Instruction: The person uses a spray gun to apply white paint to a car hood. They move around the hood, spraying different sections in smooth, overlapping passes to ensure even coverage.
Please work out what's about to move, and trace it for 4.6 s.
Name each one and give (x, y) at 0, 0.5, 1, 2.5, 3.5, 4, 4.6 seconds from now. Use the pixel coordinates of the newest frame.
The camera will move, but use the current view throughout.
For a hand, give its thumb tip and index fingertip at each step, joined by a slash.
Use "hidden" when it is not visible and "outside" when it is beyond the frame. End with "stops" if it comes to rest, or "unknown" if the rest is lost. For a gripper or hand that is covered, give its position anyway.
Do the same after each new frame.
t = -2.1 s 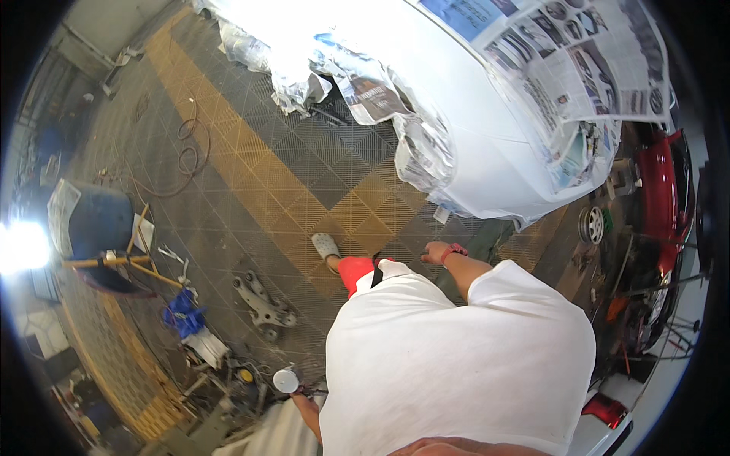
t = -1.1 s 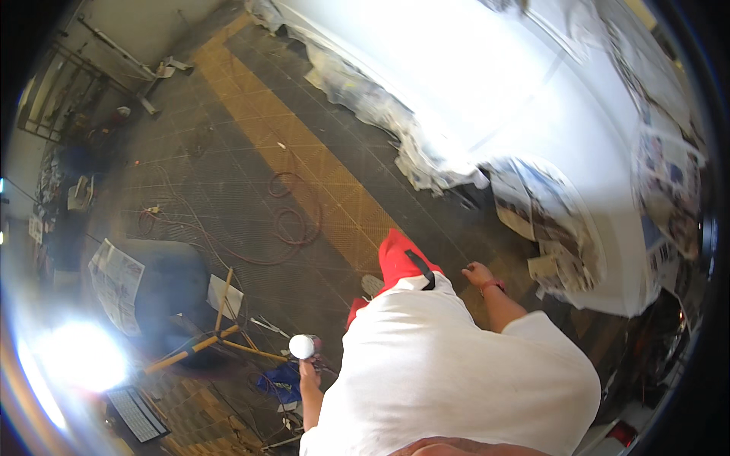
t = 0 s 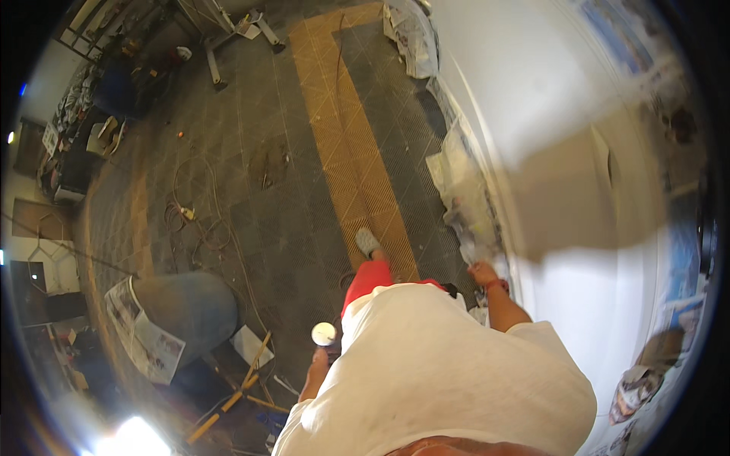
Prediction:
metal spray gun with paint cup and gauge: (326, 341) (261, 148) (274, 11) outside outside outside outside
red air hose: (356, 182) (356, 182) (356, 182) (356, 182) (341, 24) (331, 9) (322, 20)
left hand: (327, 341)/(330, 338) (256, 130)/(251, 133) (273, 11)/(272, 12) outside outside outside outside
right hand: (465, 269)/(472, 264) (423, 148)/(429, 148) (296, 17)/(295, 11) outside (329, 19)/(335, 22) outside outside

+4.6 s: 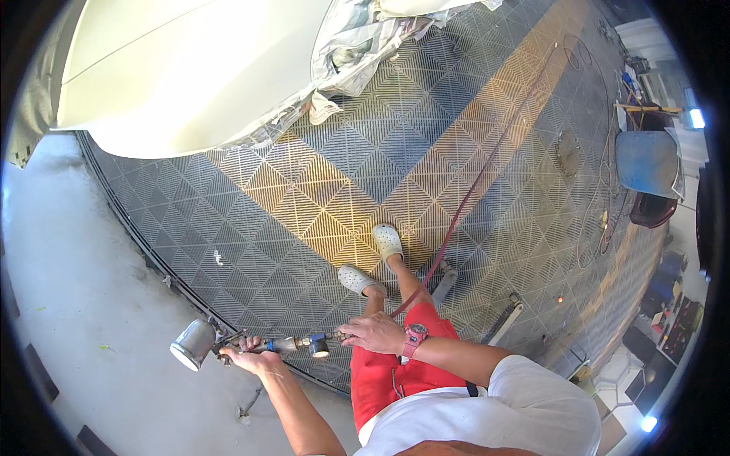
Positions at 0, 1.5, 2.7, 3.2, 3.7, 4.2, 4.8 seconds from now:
metal spray gun with paint cup and gauge: (226, 345) (197, 386) (192, 448) (310, 358) (260, 395) (248, 398) (423, 233)
red air hose: (449, 234) (437, 215) (471, 216) (466, 202) hidden hidden hidden
left hand: (217, 351)/(234, 343) (191, 391)/(208, 374) outside/(188, 435) (285, 424)/(331, 334) (337, 377)/(345, 367) (330, 373)/(332, 363) (458, 272)/(464, 256)
right hand: (345, 344)/(339, 329) (341, 366)/(329, 346) (328, 451)/(293, 416) (310, 388)/(274, 342) (263, 419)/(243, 381) (249, 418)/(247, 385) (441, 269)/(408, 246)

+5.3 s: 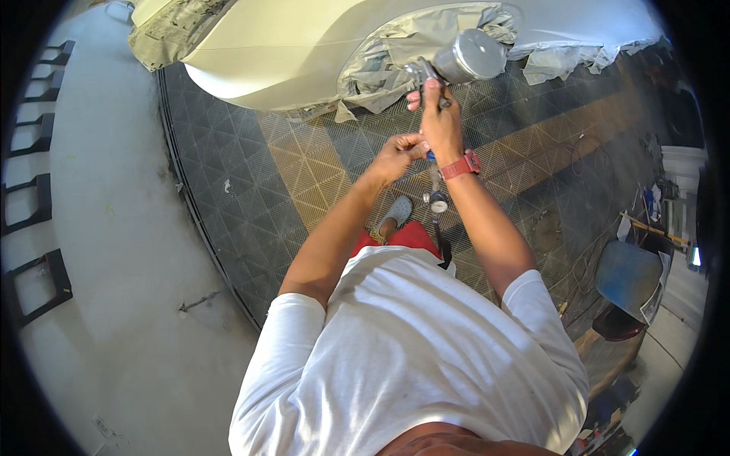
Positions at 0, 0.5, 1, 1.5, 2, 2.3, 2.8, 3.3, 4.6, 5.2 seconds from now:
metal spray gun with paint cup and gauge: (432, 78) (450, 57) (555, 41) (471, 36) (352, 51) (474, 29) (568, 30) (511, 10) outside outside
red air hose: (438, 231) (473, 204) (495, 193) (472, 202) (436, 194) (489, 202) (549, 192) (524, 193) (528, 202) (522, 187)
left hand: (429, 146)/(436, 144) (393, 162)/(394, 153) (291, 255)/(295, 260) (312, 210)/(308, 210) (315, 228)/(314, 228) (322, 226)/(318, 228) (452, 139)/(444, 132) (516, 77)/(523, 81) (405, 150)/(403, 143) (319, 249)/(324, 252)
right hand: (431, 79)/(417, 90) (455, 53)/(439, 62) (561, 35)/(543, 44) (476, 35)/(459, 49) (359, 46)/(351, 58) (484, 28)/(466, 37) (576, 27)/(557, 37) (521, 9)/(502, 23) outside/(518, 13) outside

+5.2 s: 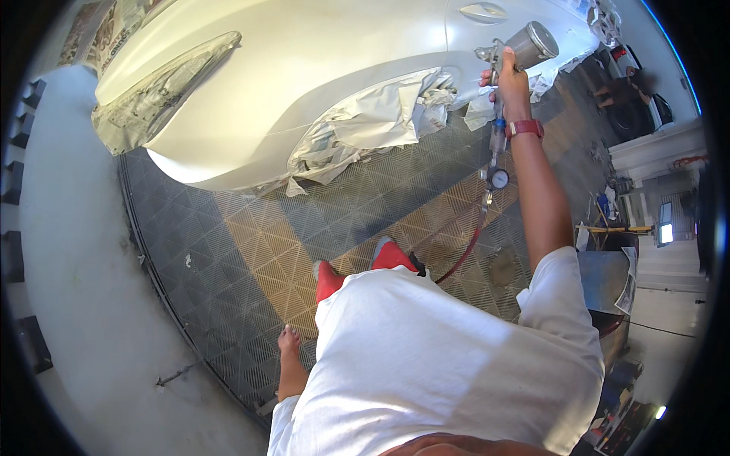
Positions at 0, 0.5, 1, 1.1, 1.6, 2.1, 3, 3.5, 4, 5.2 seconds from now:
metal spray gun with paint cup and gauge: (501, 57) (300, 120) (205, 148) (230, 131) (451, 66) (517, 44) (201, 142) (321, 62) (499, 31) (327, 34)
red air hose: (465, 253) (388, 299) (348, 301) (357, 297) (455, 281) (472, 245) (346, 293) (399, 280) (483, 252) (441, 264)
left hand: (286, 323)/(292, 325) (283, 293)/(282, 294) (280, 325)/(284, 326) (285, 323)/(289, 324) (281, 298)/(282, 300) (300, 294)/(303, 297) (277, 307)/(278, 309) (289, 312)/(289, 315) (293, 280)/(293, 282) (374, 124)/(382, 124)
right hand: (506, 48)/(488, 63) (298, 123)/(296, 130) (198, 149)/(207, 156) (223, 131)/(232, 137) (462, 65)/(441, 85) (521, 34)/(507, 46) (192, 148)/(203, 149) (320, 60)/(315, 73) (509, 26)/(487, 44) (339, 13)/(317, 54)

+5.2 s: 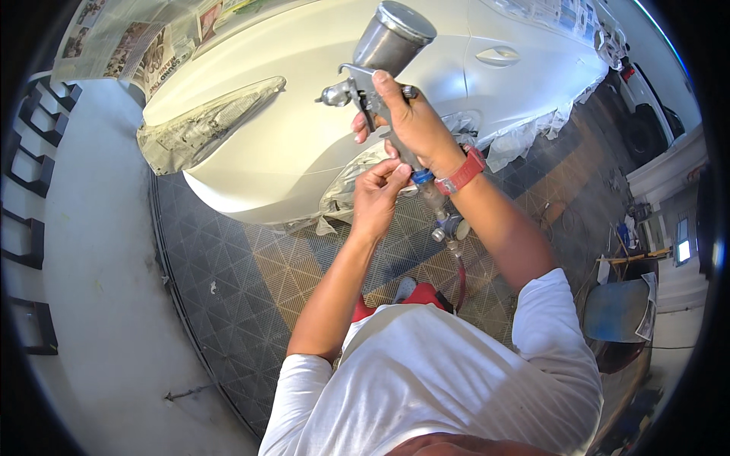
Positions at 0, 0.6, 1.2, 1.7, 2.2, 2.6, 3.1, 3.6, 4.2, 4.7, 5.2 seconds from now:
metal spray gun with paint cup and gauge: (367, 89) (510, 67) (522, 40) (351, 37) (383, 5) (506, 15) outside outside outside (532, 9) (521, 22)
red air hose: (462, 287) (508, 272) (516, 258) (483, 271) (492, 251) (539, 245) (523, 230) (486, 245) (522, 215) (556, 213) (530, 181)
left hand: (404, 168)/(411, 168) (386, 259)/(385, 254) (319, 335)/(322, 343) (317, 311)/(321, 315) (327, 334)/(330, 338) (324, 320)/(326, 324) (330, 327)/(333, 333) (319, 323)/(324, 328) (325, 338)/(329, 344) (335, 322)/(338, 325) (482, 226)/(464, 199)
right hand: (378, 72)/(358, 105) (520, 60)/(502, 78) (525, 31)/(511, 49) (352, 20)/(349, 57) outside/(377, 18) (509, 2)/(502, 25) outside/(509, 5) outside/(311, 4) outside outside outside

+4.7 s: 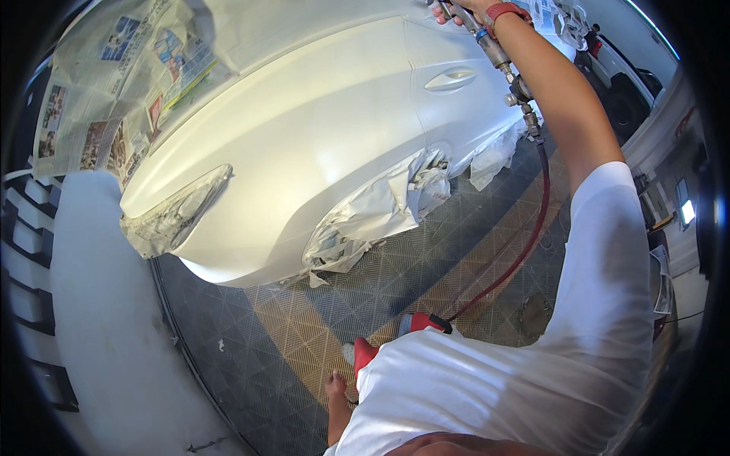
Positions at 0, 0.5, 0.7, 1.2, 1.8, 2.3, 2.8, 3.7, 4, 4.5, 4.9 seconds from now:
metal spray gun with paint cup and gauge: (470, 21) (458, 40) (488, 37) (505, 20) (498, 31) (496, 134) (429, 237) (226, 276) (217, 285) (377, 255) (336, 280)
red air hose: (530, 245) (494, 220) (496, 231) (509, 247) (518, 227) (538, 247) (461, 354) (311, 382) (319, 383) (332, 383) (303, 381)
left hand: (335, 370)/(339, 373) (455, 270)/(434, 245) (485, 266)/(478, 264) (426, 260)/(421, 256) (444, 262)/(437, 262) (501, 202)/(502, 198) (436, 291)/(441, 284) (345, 429)/(349, 431) (296, 421)/(298, 420) (251, 402)/(253, 401) (267, 419)/(268, 418)
right hand: outside outside outside (511, 4)/(499, 18) (509, 21)/(489, 34) (506, 133)/(489, 153) (445, 236)/(424, 250) (234, 278)/(235, 282) (218, 289)/(221, 292) (379, 260)/(371, 262) (337, 284)/(329, 287)

